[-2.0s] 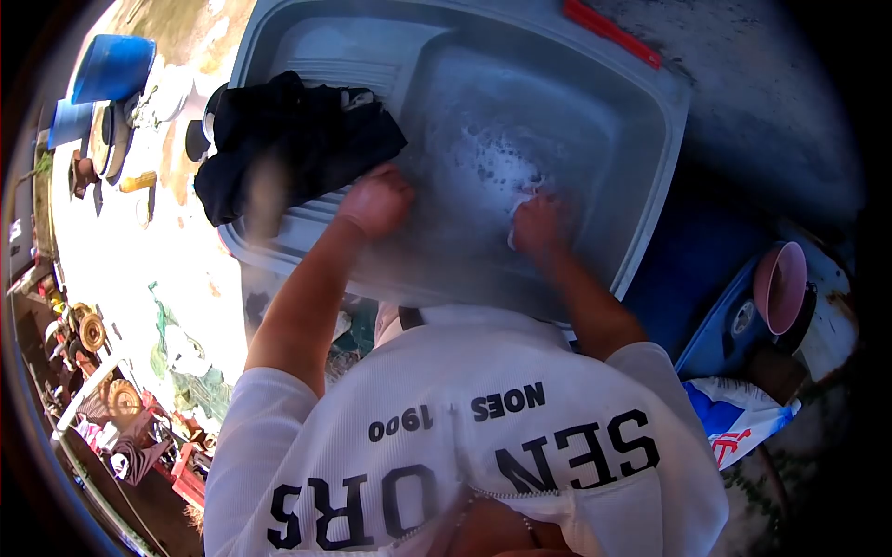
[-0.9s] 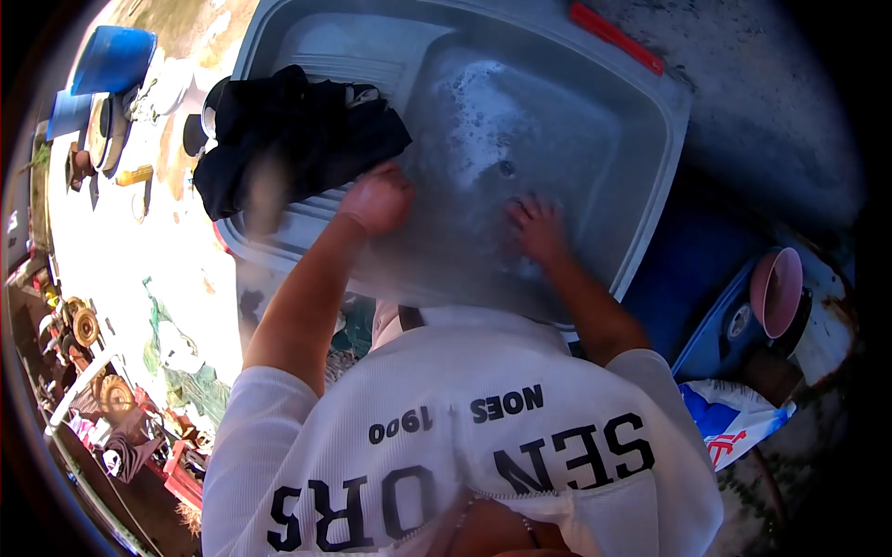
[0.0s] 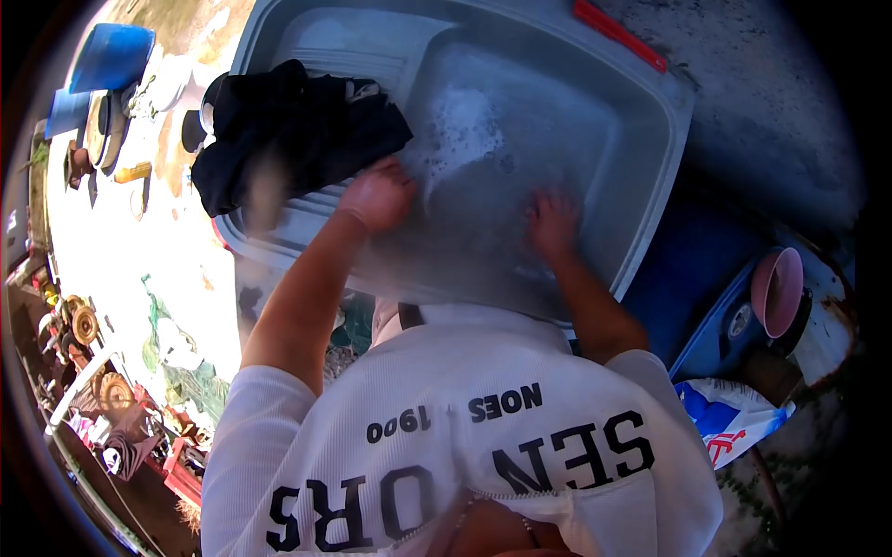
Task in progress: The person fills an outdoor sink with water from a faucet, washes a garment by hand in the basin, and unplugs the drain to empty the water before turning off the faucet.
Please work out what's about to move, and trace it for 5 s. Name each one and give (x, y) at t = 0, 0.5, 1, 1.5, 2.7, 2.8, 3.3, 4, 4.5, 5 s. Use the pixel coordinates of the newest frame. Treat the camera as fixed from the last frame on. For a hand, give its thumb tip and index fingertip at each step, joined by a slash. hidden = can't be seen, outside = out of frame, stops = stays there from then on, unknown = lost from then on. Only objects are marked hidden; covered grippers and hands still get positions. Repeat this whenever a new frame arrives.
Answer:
right hand: (521, 218)/(526, 199) (526, 218)/(530, 198) (518, 225)/(519, 207) (509, 228)/(511, 208) (529, 206)/(531, 187) (530, 205)/(532, 188) (536, 126)/(553, 104) (446, 188)/(427, 173) (510, 133)/(518, 104) (525, 235)/(520, 215)

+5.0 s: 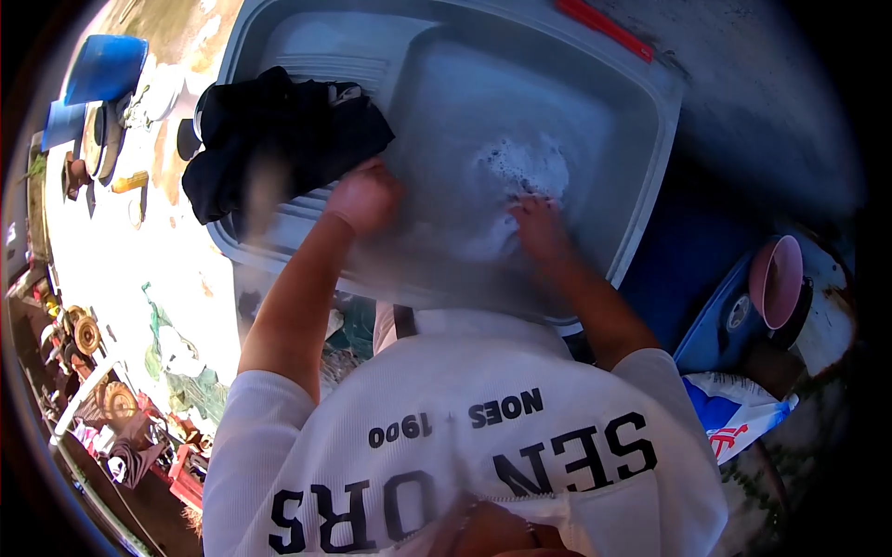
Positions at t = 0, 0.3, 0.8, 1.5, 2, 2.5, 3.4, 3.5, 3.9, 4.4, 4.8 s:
left hand: (388, 200)/(387, 198) (386, 199)/(388, 199) (390, 199)/(395, 196) (376, 243)/(387, 238) (382, 197)/(401, 190) (390, 171)/(401, 166) stops
right hand: (516, 232)/(510, 212) (498, 243)/(495, 223) (508, 256)/(508, 232) (477, 276)/(483, 274) (534, 227)/(549, 221) (437, 196)/(437, 185) (543, 160)/(549, 158) (522, 128)/(529, 121) (515, 208)/(520, 209) (461, 205)/(463, 202) (502, 134)/(517, 116)

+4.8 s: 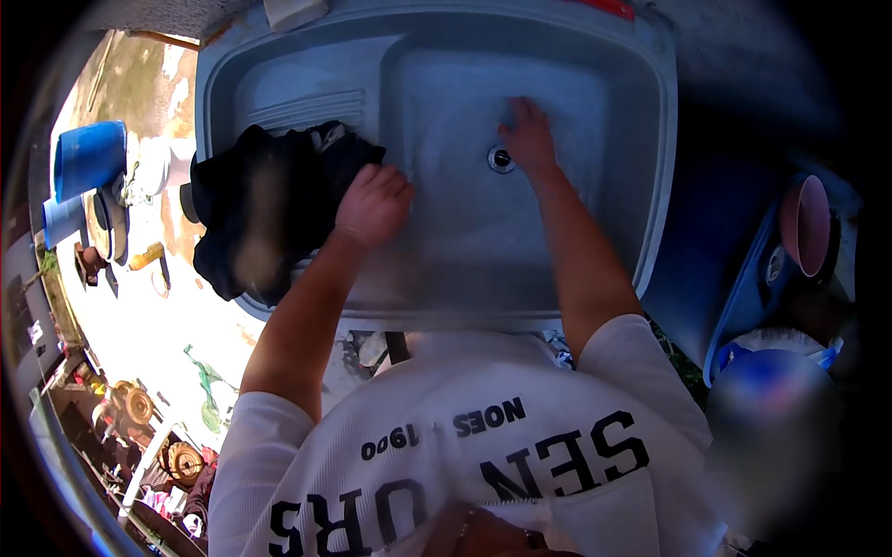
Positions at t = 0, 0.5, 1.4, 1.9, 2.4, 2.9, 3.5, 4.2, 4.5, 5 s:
left hand: (400, 199)/(404, 194) (401, 198)/(404, 196) (412, 245)/(421, 235) (401, 232)/(407, 228) (406, 232)/(406, 230) (405, 239)/(407, 227) (403, 229)/(405, 229) stops
right hand: (500, 130)/(510, 107) (515, 251)/(515, 236) (550, 270)/(554, 254) (555, 193)/(566, 183) (476, 221)/(476, 217) (462, 181)/(460, 169) (453, 194)/(450, 183) (555, 258)/(557, 253) (563, 279)/(567, 280) (565, 278)/(567, 279)

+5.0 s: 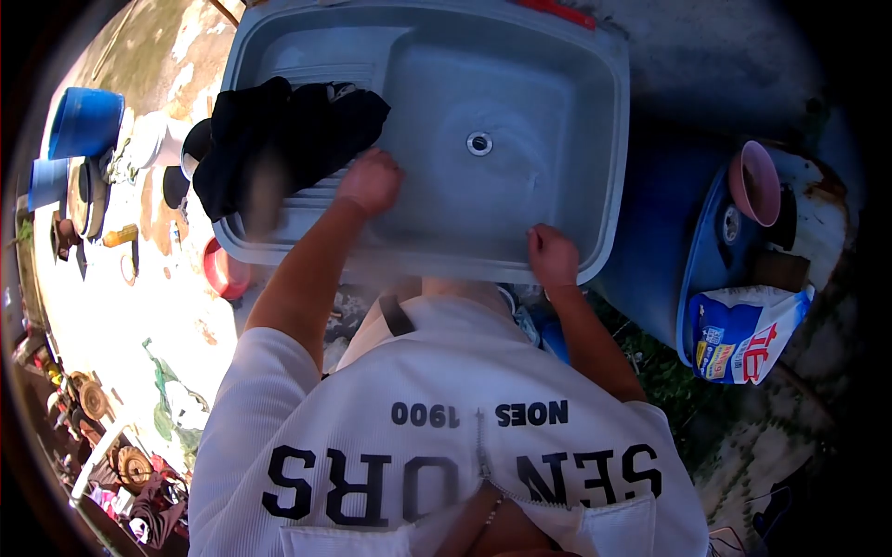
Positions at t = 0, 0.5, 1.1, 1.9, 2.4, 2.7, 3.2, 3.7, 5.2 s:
right hand: (534, 232)/(536, 237) (533, 231)/(534, 237) (532, 231)/(534, 236) (532, 231)/(534, 236) (532, 231)/(533, 236) (532, 231)/(533, 235) (524, 235)/(525, 236) (478, 187)/(478, 183) (507, 140)/(510, 139)

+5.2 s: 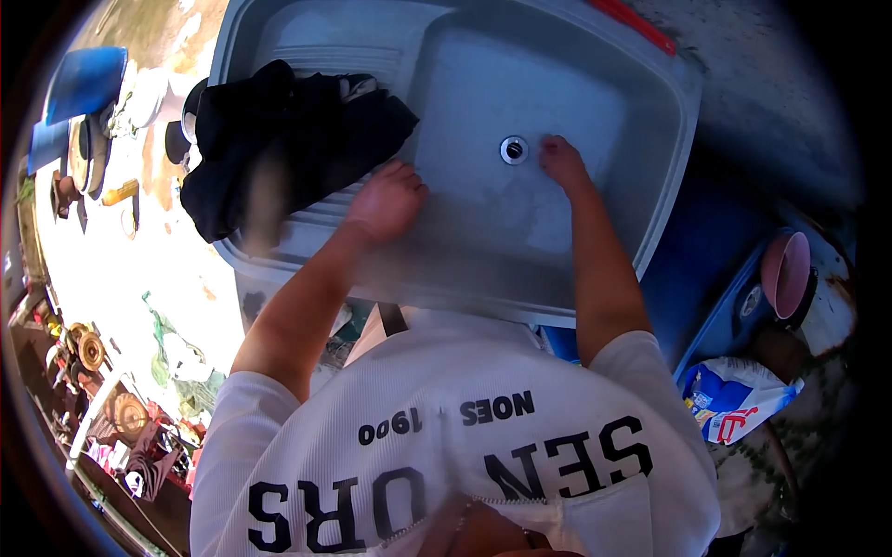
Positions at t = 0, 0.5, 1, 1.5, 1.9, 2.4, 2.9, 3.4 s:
small black drain plug: (514, 149) (514, 149) (514, 149) (514, 149) (514, 149) (514, 149) (520, 143) (527, 110)
right hand: (545, 151)/(548, 148) (528, 169)/(527, 172) (535, 155)/(534, 153) (543, 153)/(542, 144) (540, 142)/(535, 132) (512, 158)/(527, 139) (522, 146)/(530, 139) (526, 110)/(531, 106)

